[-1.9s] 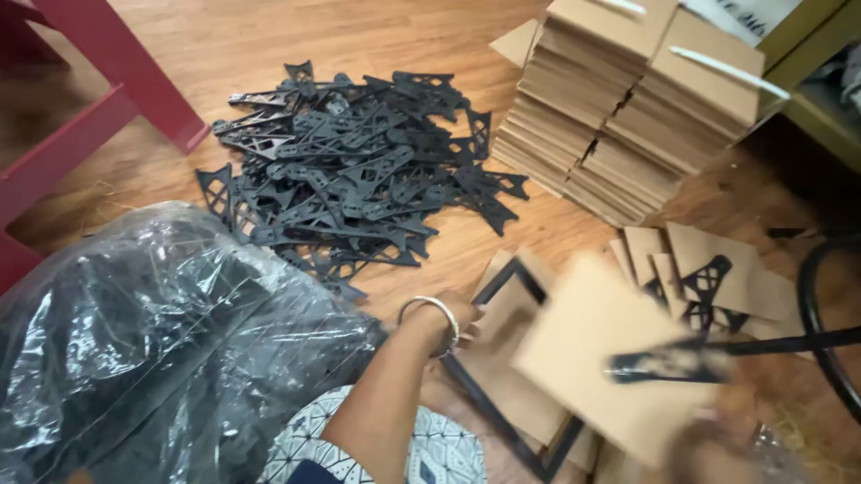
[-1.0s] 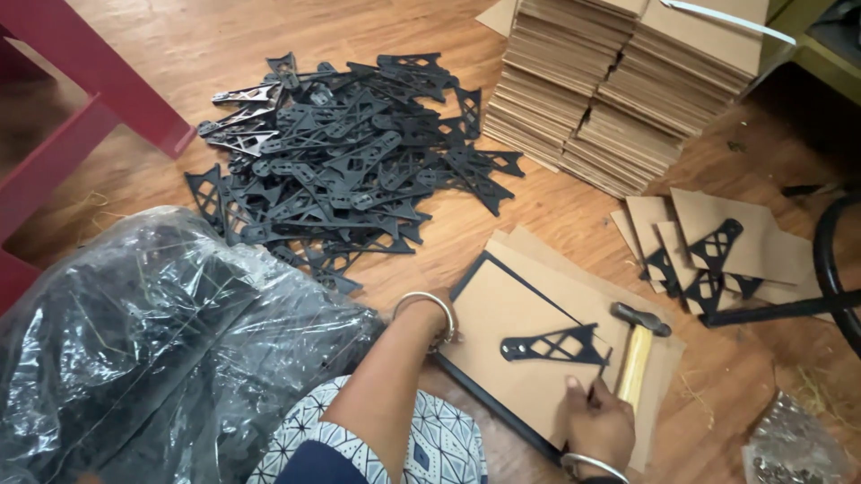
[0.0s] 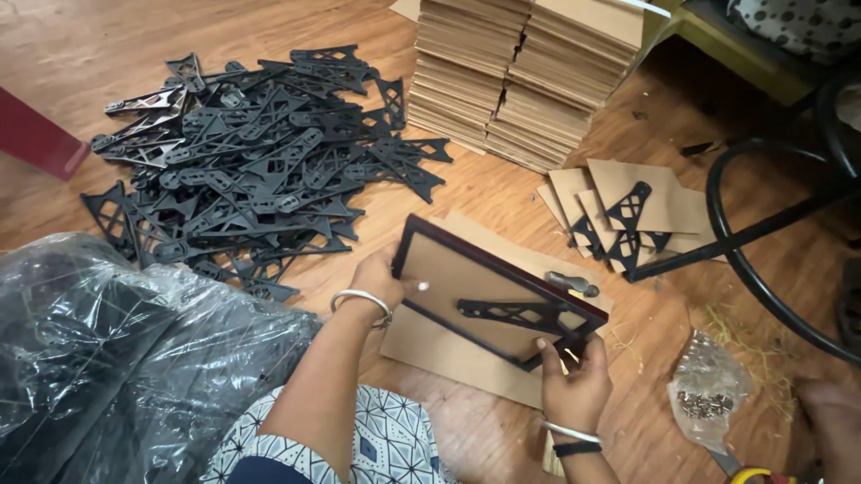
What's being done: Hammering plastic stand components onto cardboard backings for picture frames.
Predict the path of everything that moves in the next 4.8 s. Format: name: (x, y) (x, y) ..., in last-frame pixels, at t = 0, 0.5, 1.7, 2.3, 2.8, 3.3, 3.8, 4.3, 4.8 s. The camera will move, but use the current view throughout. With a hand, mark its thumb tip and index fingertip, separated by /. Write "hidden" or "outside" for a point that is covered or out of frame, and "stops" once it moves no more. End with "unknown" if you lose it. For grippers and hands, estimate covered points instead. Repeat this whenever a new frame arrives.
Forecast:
cardboard backing with attached black stand: (495, 296) (498, 298) (492, 293) (500, 288) (507, 318) (506, 329) (505, 331) (505, 331) (512, 328)
black picture frame: (498, 293) (501, 295) (497, 289) (509, 283) (520, 316) (520, 330) (519, 332) (518, 332) (523, 325)
left hand: (422, 290)/(414, 254) (423, 289)/(416, 260) (420, 264)/(417, 235) (424, 256)/(422, 222) (435, 275)/(439, 247) (438, 285)/(443, 263) stops
right hand: (542, 342)/(570, 323) (563, 315)/(577, 313) (565, 344)/(595, 308) (583, 338)/(609, 306) (600, 314)/(617, 308) (595, 315)/(615, 311) (592, 317)/(614, 311) (584, 321)/(611, 316) (581, 341)/(609, 321)

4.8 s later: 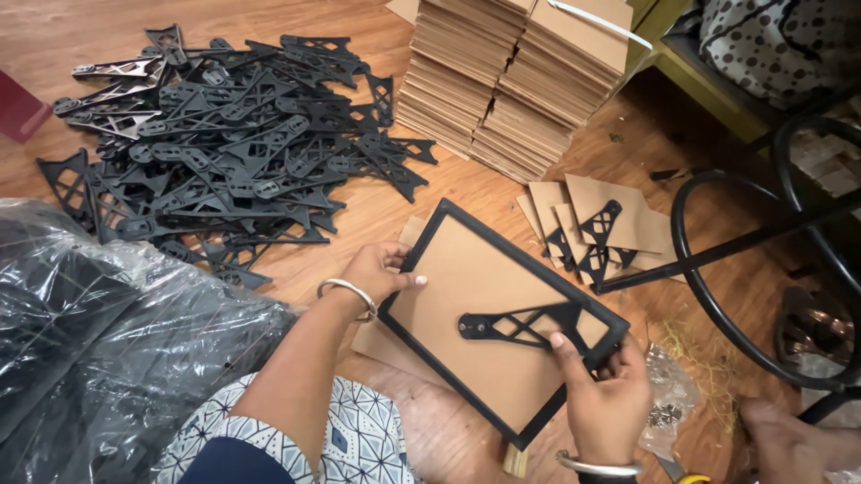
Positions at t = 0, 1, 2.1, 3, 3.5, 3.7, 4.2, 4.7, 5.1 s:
cardboard backing with attached black stand: (499, 320) (454, 319) (602, 163) stops
black picture frame: (502, 321) (444, 321) (478, 327) hidden hidden hidden hidden hidden hidden
plain cardboard backing: hidden hidden hidden hidden outside outside outside (567, 42) (466, 288)
left hand: (422, 282)/(421, 259) (400, 273)/(390, 255) (412, 255)/(418, 273) (394, 233)/(394, 233) (390, 215)/(385, 219) (389, 213)/(382, 218) (400, 218)/(395, 221) (393, 204)/(388, 209) (423, 250)/(406, 253)
right hand: (558, 338)/(583, 320) (495, 370)/(524, 342) (544, 338)/(564, 349) unknown

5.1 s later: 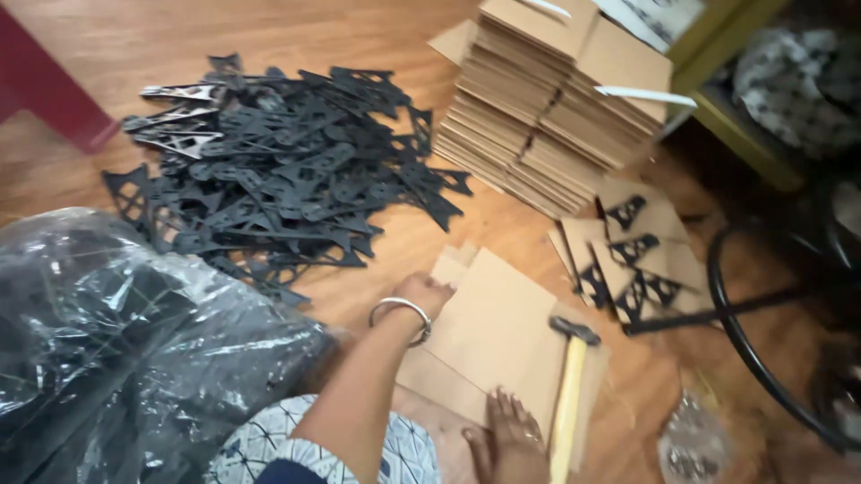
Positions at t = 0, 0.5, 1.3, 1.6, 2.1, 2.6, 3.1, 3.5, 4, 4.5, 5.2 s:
plain cardboard backing: (495, 329) (498, 347) (483, 333) (479, 329) (490, 338) (538, 373) (538, 373) (489, 361) (472, 320) (490, 321) (496, 325)
black plastic stand: hidden hidden hidden hidden hidden hidden (505, 300) (542, 319) (529, 325) (510, 355) (508, 341)
black plastic stand: hidden hidden hidden hidden hidden hidden (454, 323) (431, 311) (354, 241) (370, 265) (370, 265)
left hand: (453, 288)/(434, 289) (453, 350)/(418, 312) (399, 275)/(382, 261) (345, 247)/(341, 243) (336, 241)/(323, 213) (315, 229)/(316, 234) (538, 365)/(555, 364) (484, 412)/(486, 330) (416, 277)/(410, 268) (494, 385)/(464, 300) (461, 332)/(464, 308)
right hand: (478, 424)/(497, 395) (658, 460)/(671, 460) (492, 388)/(514, 358) (425, 393)/(456, 351) (438, 407)/(457, 364) (473, 368)/(482, 355) (540, 336)/(525, 331) (553, 357)/(548, 344) (543, 367)/(540, 354) (526, 380)/(532, 372) (516, 367)/(518, 368)

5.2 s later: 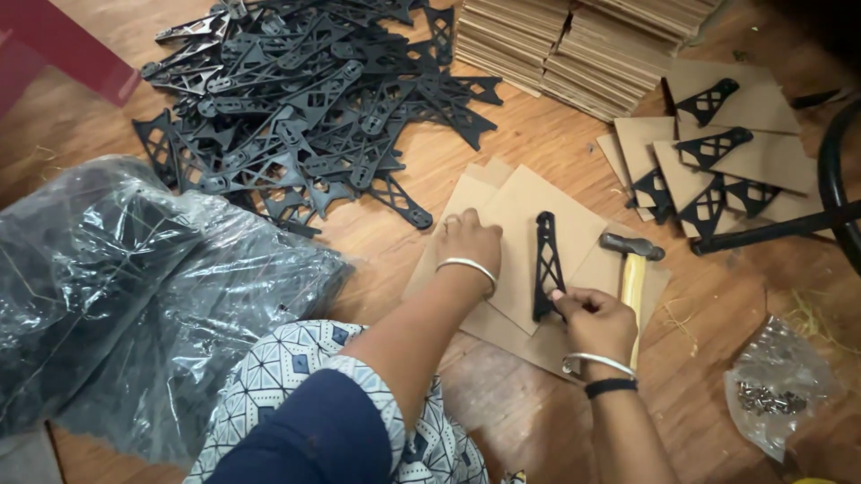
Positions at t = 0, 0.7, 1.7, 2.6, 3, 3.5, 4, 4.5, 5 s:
plain cardboard backing: (535, 249) (528, 231) stops
black plastic stand: (548, 266) (531, 257) (528, 269) stops
left hand: (491, 259)/(495, 232) (521, 263)/(518, 256) (517, 289)/(501, 254) (514, 293)/(502, 259) (516, 294)/(502, 260) (526, 288)/(499, 264) (531, 268)/(500, 255) stops
right hand: (555, 293)/(560, 295) (551, 276)/(553, 272) (544, 292)/(548, 293) (545, 288)/(548, 290) (545, 286)/(550, 289) (542, 288)/(549, 290) (545, 290)/(550, 293) (797, 392)/(798, 391) (798, 392)/(812, 398)

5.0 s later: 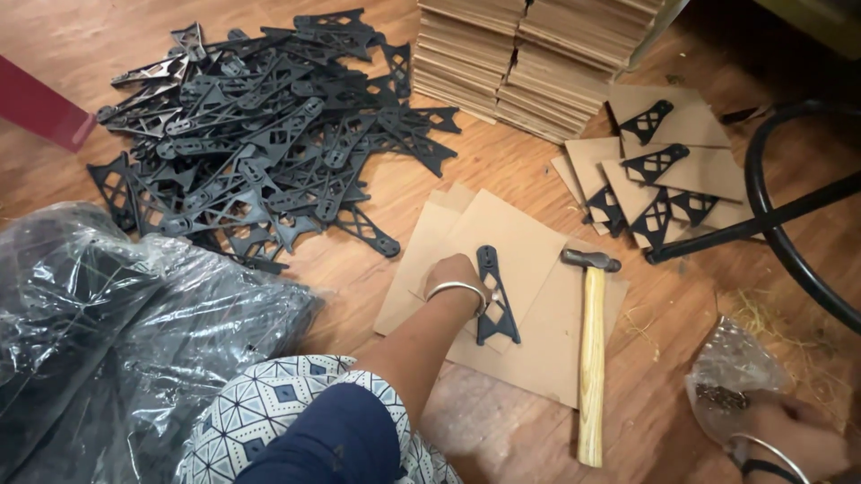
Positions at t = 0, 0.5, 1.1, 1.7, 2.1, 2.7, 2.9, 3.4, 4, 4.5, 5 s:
wooden-handled hammer: (592, 350) (592, 350) (592, 350) (592, 350) (592, 350) (592, 350) (592, 350) (590, 330) (505, 280) (548, 241) (569, 345)
small metal rivet: hidden hidden (511, 261) (482, 248) stops
left hand: (497, 295)/(466, 283) (494, 298)/(468, 284) (493, 299)/(468, 284) (481, 297)/(466, 282) (483, 299)/(467, 285) (474, 302)/(462, 283) (478, 295)/(462, 282) (485, 293)/(438, 244) (490, 295)/(430, 234) (486, 292)/(429, 230) (488, 300)/(429, 242)
right hand: (761, 401)/(774, 407) (756, 399)/(775, 416) (519, 263)/(515, 261) (488, 246)/(489, 244) (484, 248)/(486, 246) (481, 246)/(484, 245) (519, 268)/(528, 274) (577, 387)/(589, 370) (531, 328)/(548, 314) (537, 319)/(559, 304) (575, 354)/(577, 355)

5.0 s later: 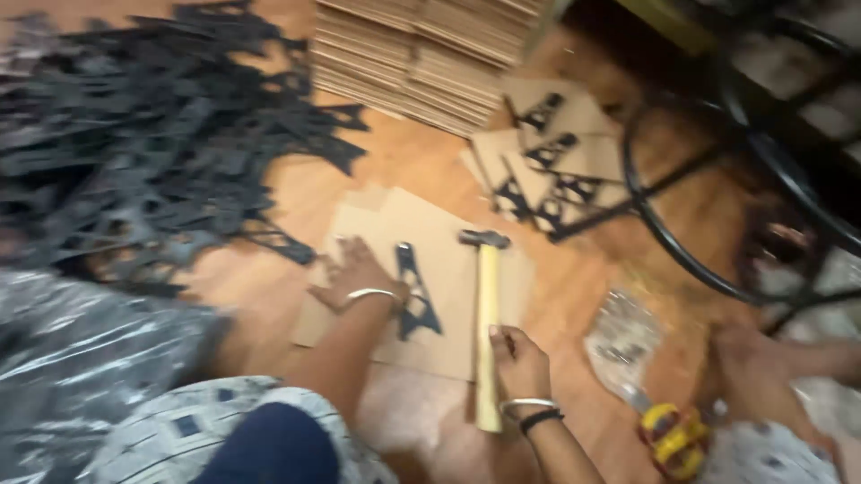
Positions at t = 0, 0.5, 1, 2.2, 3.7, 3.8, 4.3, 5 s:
wooden-handled hammer: (488, 325) (489, 326) (489, 326) (489, 326) (497, 309) (498, 311) (498, 277) (498, 277)
left hand: (412, 290)/(350, 236) (417, 295)/(350, 236) (413, 291)/(353, 231) (411, 272)/(355, 231) (410, 290)/(354, 232) (411, 290)/(354, 234) (412, 286)/(354, 230) (404, 279)/(358, 228)
right hand: (497, 332)/(499, 333) (610, 365)/(615, 359) (642, 357)/(648, 355) (421, 245)/(425, 252) (482, 346)/(514, 338) (483, 341)/(512, 327) (423, 256)/(424, 254) (422, 249)/(428, 255)

